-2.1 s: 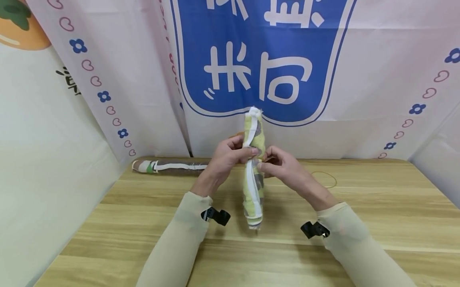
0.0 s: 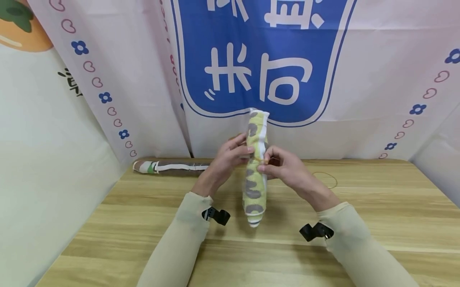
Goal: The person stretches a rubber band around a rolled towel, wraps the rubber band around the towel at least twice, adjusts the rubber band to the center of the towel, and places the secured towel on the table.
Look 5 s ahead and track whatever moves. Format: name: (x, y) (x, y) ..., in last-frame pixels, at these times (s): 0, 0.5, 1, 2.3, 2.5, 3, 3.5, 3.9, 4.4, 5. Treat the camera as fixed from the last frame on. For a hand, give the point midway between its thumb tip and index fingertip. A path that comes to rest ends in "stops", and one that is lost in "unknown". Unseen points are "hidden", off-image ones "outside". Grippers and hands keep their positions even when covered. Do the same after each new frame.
rolled yellow and gray towel: (255, 167) (253, 164) (256, 164) (256, 163) (257, 163) (258, 158) (255, 154) (262, 151) (269, 149) (277, 148)
thin yellow rubber band: (258, 162) (256, 158) (254, 160) (256, 156) (259, 159) (257, 155) (255, 152) (262, 150) (270, 149) (277, 148)
left hand: (248, 139) (247, 140) (246, 142) (246, 139) (247, 141) (244, 140) (234, 132) (237, 135) (229, 137) (224, 145)
right hand: (255, 166) (249, 165) (249, 168) (255, 157) (251, 163) (251, 164) (247, 154) (257, 154) (267, 151) (274, 150)

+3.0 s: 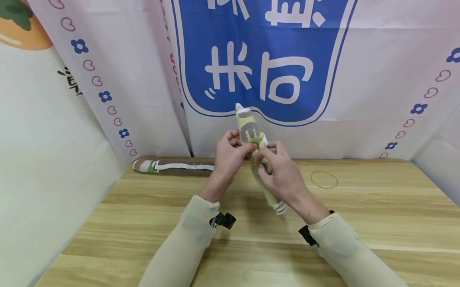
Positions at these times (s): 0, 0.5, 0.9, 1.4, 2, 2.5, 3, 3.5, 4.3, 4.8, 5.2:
rolled yellow and gray towel: (259, 157) (255, 153) (262, 150) (269, 148) (278, 147) (294, 149) (308, 149) (319, 151) (329, 159) (332, 161) (332, 162)
thin yellow rubber band: (257, 154) (255, 152) (262, 149) (270, 148) (278, 148) (293, 150) (307, 150) (318, 152) (327, 160) (331, 162) (331, 162)
left hand: (245, 139) (235, 132) (237, 135) (229, 136) (224, 144) (214, 151) (202, 154) (198, 159) (200, 163) (201, 168) (200, 170)
right hand: (251, 163) (248, 154) (258, 154) (267, 150) (274, 150) (288, 150) (302, 149) (313, 151) (323, 159) stops

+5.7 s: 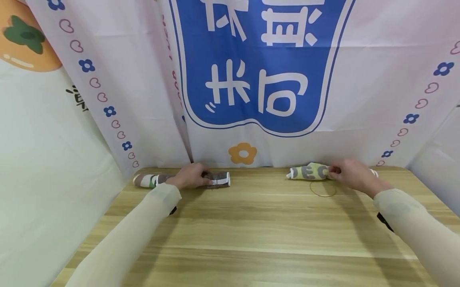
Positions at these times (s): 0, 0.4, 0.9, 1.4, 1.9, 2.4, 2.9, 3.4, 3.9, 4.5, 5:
rolled brown and white towel: (183, 180) (181, 182) (182, 184) (190, 182) (201, 182) (212, 186) (219, 187) (223, 190) (227, 192) (226, 192) (223, 189)
thin yellow rubber band: (323, 188) (323, 188) (324, 188) (319, 185) (310, 176) (294, 171) (291, 172) (280, 174) (276, 179) (261, 183) (256, 178)
left hand: (206, 181) (205, 181) (207, 181) (213, 178) (223, 176) (235, 179) (243, 182) (247, 186) (253, 183) (254, 180) (249, 173)
right hand: (323, 176) (330, 186) (327, 186) (316, 177) (303, 164) (287, 158) (282, 161) (274, 163) (267, 164) (257, 172) (251, 179)

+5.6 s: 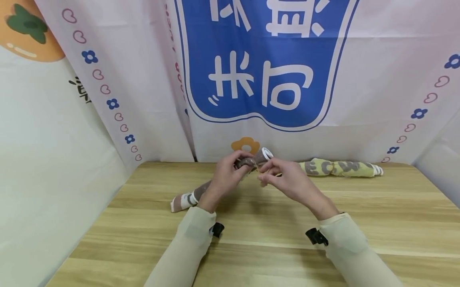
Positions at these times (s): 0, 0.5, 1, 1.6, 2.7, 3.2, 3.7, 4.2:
rolled brown and white towel: (225, 179) (227, 178) (231, 177) (230, 174) (229, 176) (226, 175) (228, 172) (231, 171)
thin yellow rubber band: (257, 169) (263, 165) (265, 164) (262, 163) (259, 164) (257, 160) (265, 155) (263, 151)
left hand: (246, 161) (247, 159) (247, 159) (242, 152) (243, 154) (237, 150) (234, 146) (238, 145)
right hand: (254, 175) (264, 175) (269, 173) (267, 177) (246, 166) (251, 155) (259, 151) (264, 148)

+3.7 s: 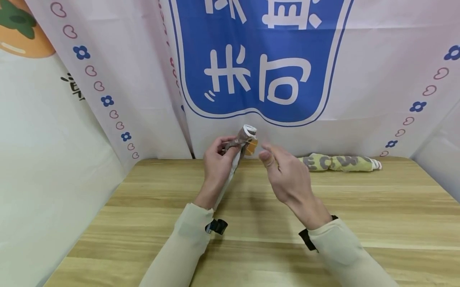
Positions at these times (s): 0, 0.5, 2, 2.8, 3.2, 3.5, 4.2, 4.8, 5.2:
rolled brown and white towel: (226, 169) (229, 168) (230, 172) (219, 176) (218, 176) (221, 177) (226, 175) (230, 174) (229, 172)
thin yellow rubber band: (262, 151) (260, 147) (267, 160) (271, 164) (268, 171) (267, 172) (263, 171) (261, 163) (259, 157)
left hand: (231, 143) (235, 141) (247, 153) (251, 167) (256, 169) (261, 170) (250, 160) (247, 157) (244, 150)
right hand: (256, 148) (262, 145) (261, 148) (256, 165) (254, 174) (254, 176) (257, 166) (260, 165) (257, 162)

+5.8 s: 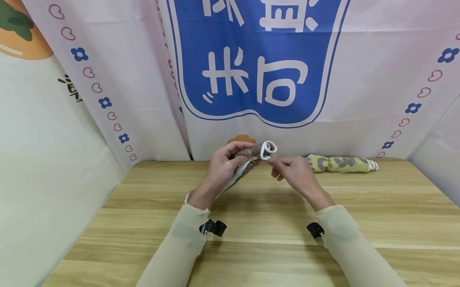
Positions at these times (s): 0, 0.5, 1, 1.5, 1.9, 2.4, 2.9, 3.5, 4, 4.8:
rolled brown and white towel: (233, 172) (232, 170) (228, 167) (228, 169) (229, 169) (230, 171) (226, 173) (222, 175) (219, 176) (215, 174)
thin yellow rubber band: (262, 158) (265, 156) (259, 155) (259, 156) (258, 157) (258, 159) (253, 163) (249, 163) stops
left hand: (245, 151) (241, 146) (235, 142) (237, 145) (240, 147) (243, 149) (240, 149) (237, 150) (236, 150) (225, 145)
right hand: (265, 167) (273, 169) (269, 172) (267, 171) (260, 172) (262, 175) (250, 183) (237, 177) (237, 165) (244, 159)

